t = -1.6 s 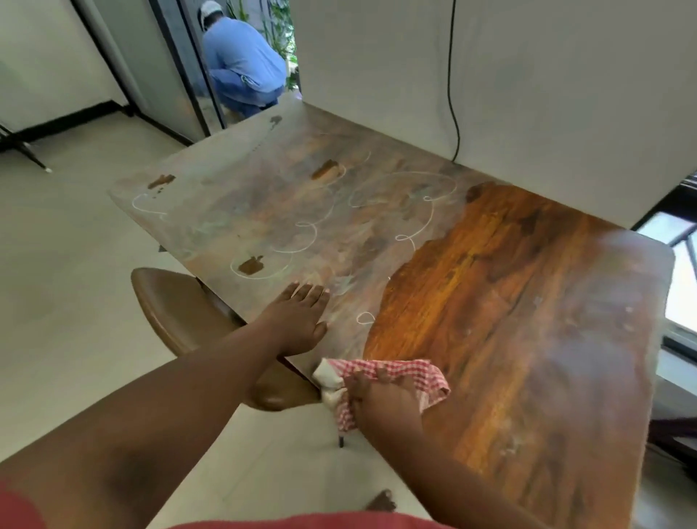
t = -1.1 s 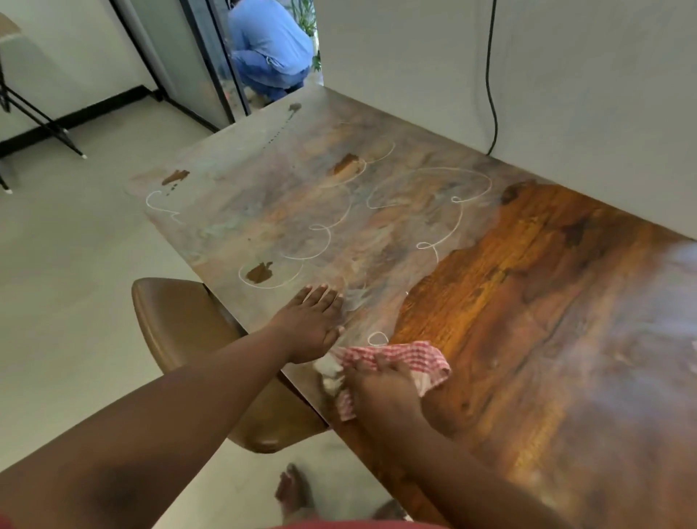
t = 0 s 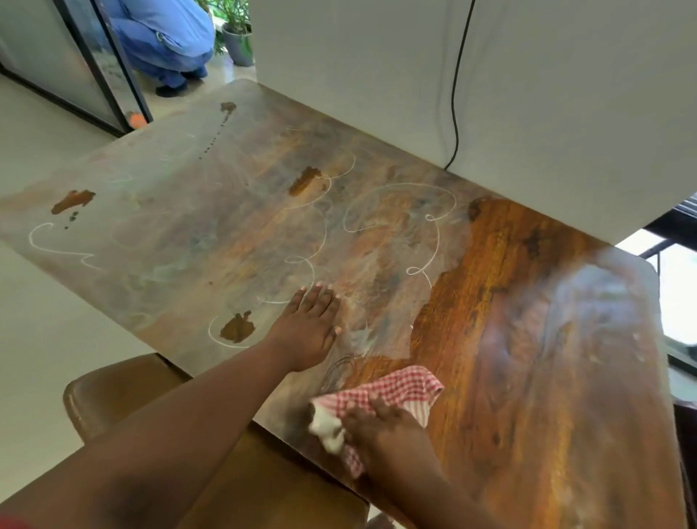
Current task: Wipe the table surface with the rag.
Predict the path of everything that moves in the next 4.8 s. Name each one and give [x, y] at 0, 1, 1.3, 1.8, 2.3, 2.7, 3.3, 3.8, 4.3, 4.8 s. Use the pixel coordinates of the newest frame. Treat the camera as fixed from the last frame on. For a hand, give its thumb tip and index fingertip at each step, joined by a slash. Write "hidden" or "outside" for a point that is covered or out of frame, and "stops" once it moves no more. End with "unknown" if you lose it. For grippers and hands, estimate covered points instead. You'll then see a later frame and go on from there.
red and white checkered rag: [376, 404] [420, 321] [450, 262] [457, 242] [464, 208] [482, 192] [459, 184] [435, 182] [446, 197] [444, 220]
left hand: [338, 323]/[337, 290] [370, 264]/[362, 237] [393, 245]/[386, 219] [414, 223]/[411, 199] [416, 200]/[408, 178] [417, 199]/[410, 173] [416, 198]/[409, 173] [412, 201]/[409, 174] [412, 199]/[401, 171] [381, 205]/[363, 184]
right hand: [357, 467]/[346, 435] [414, 364]/[399, 347] [433, 273]/[424, 264] [440, 255]/[426, 241] [450, 216]/[440, 206] [464, 192]/[456, 182] [442, 189]/[435, 181] [423, 189]/[413, 181] [434, 199]/[424, 192] [434, 231]/[420, 219]

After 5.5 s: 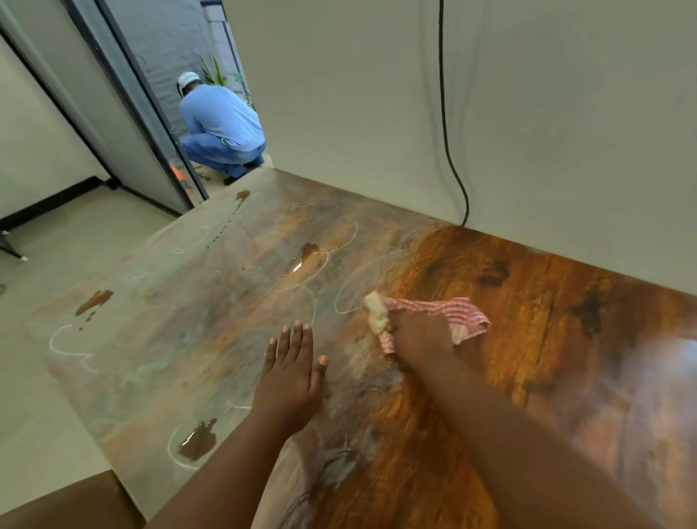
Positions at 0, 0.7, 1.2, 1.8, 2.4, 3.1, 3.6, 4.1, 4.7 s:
red and white checkered rag: [425, 321] [333, 461] outside outside outside [324, 528] [290, 513] [251, 504] outside
left hand: [322, 355]/[304, 321] [284, 403]/[272, 360] [227, 465]/[239, 407] [246, 486]/[263, 428] [247, 496]/[267, 436] [230, 477]/[229, 421] [186, 482]/[188, 426] [174, 416]/[193, 376] [160, 428]/[189, 375]
right hand: [397, 324]/[391, 322] [308, 512]/[291, 471] outside outside outside [287, 505]/[291, 491] [252, 483]/[254, 463] [225, 483]/[228, 463] outside/[168, 511]

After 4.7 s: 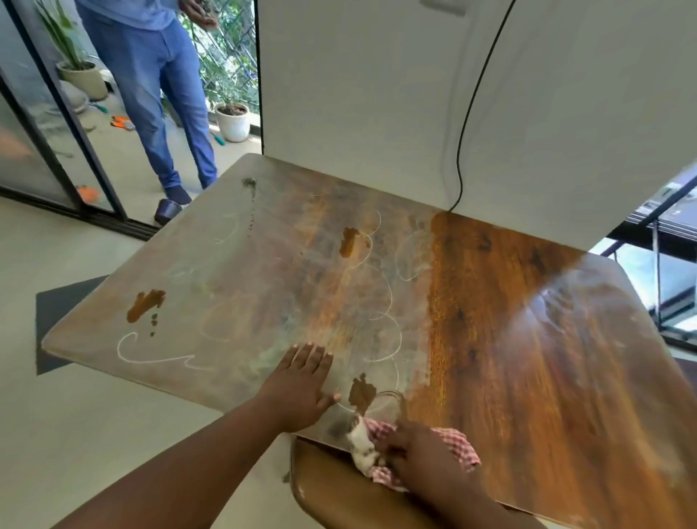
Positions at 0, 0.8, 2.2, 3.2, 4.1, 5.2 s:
red and white checkered rag: [409, 449] [444, 418] [403, 371] [425, 340] [445, 340] [437, 266]
left hand: [337, 389]/[329, 346] [343, 385]/[329, 338] [345, 342]/[347, 313] [350, 306]/[357, 280] [380, 275]/[385, 255] [386, 227]/[389, 211]
right hand: [390, 452]/[374, 445] [427, 402]/[415, 397] [382, 365]/[373, 354] [411, 326]/[409, 317] [436, 333]/[429, 324] [428, 252]/[426, 248]

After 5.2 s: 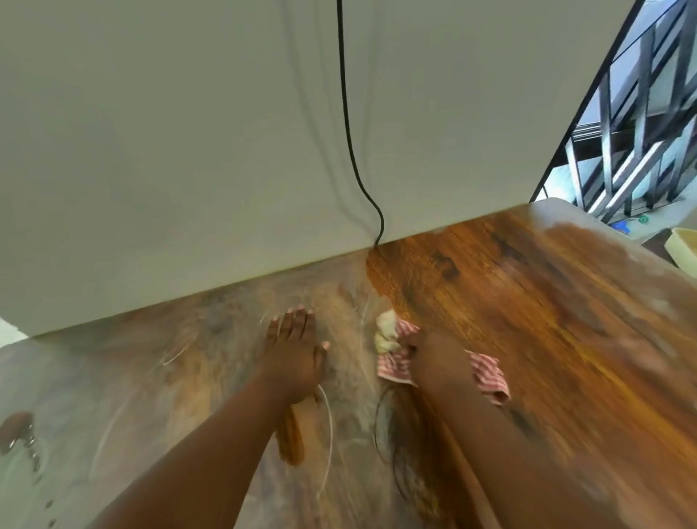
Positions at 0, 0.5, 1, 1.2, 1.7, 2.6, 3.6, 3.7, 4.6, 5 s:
red and white checkered rag: [436, 358] [415, 324] [393, 288] [356, 305] [355, 275] [335, 266] [320, 283] [311, 284] [289, 290] [315, 299]
left hand: [322, 338]/[308, 305] [314, 301]/[303, 273] [309, 296]/[294, 264] [306, 299]/[290, 262] [305, 299]/[284, 259] [302, 300]/[281, 258] [247, 310]/[227, 270] [251, 314]/[234, 277] [251, 301]/[199, 281] [251, 309]/[202, 287]
right hand: [409, 346]/[397, 334] [397, 321]/[382, 313] [374, 280]/[365, 273] [336, 305]/[324, 302] [343, 277]/[329, 273] [314, 268]/[303, 260] [300, 280]/[292, 277] [288, 279]/[286, 277] [271, 300]/[260, 294] [295, 308]/[282, 301]

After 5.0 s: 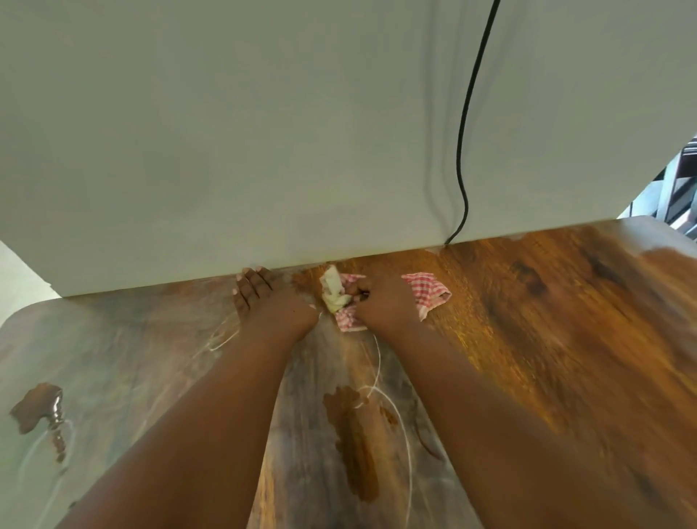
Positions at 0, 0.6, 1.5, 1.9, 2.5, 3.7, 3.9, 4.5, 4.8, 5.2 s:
red and white checkered rag: [383, 297] [420, 378] outside outside outside outside outside outside outside outside
left hand: [308, 298]/[255, 266] [311, 305]/[244, 274] [336, 418]/[296, 364] [368, 495]/[329, 427] outside/[335, 514] outside outside outside outside outside
right hand: [360, 304]/[344, 294] [411, 388]/[382, 376] outside outside outside outside outside outside outside outside

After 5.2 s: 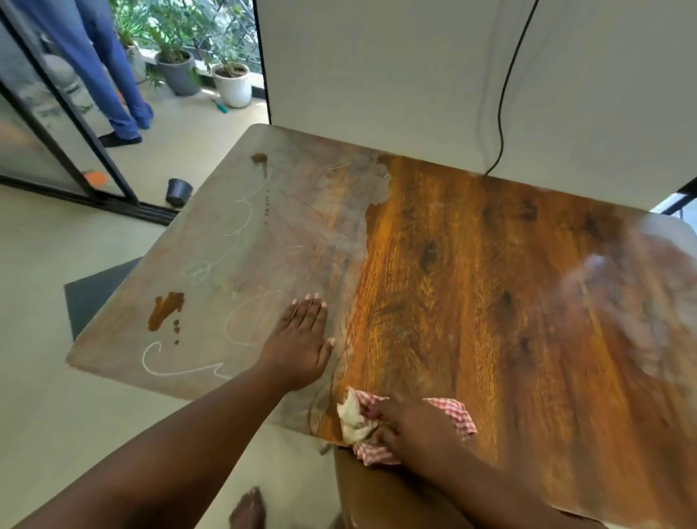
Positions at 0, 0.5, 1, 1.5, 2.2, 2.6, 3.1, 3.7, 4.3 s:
red and white checkered rag: [401, 425] [394, 432] [320, 412] [314, 396] [359, 398] [335, 360] [340, 311] [348, 295] [377, 265]
left hand: [333, 335]/[323, 297] [342, 339]/[333, 298] [279, 338]/[276, 297] [257, 329]/[254, 291] [252, 318]/[255, 278] [276, 298]/[276, 263] [303, 261]/[299, 236] [322, 220]/[321, 200] [340, 189]/[340, 171]
right hand: [377, 429]/[367, 408] [365, 434]/[357, 413] [290, 418]/[282, 392] [288, 391]/[277, 378] [346, 390]/[331, 384] [315, 347]/[301, 331] [324, 309]/[312, 303] [334, 307]/[321, 293] [367, 269]/[357, 256]

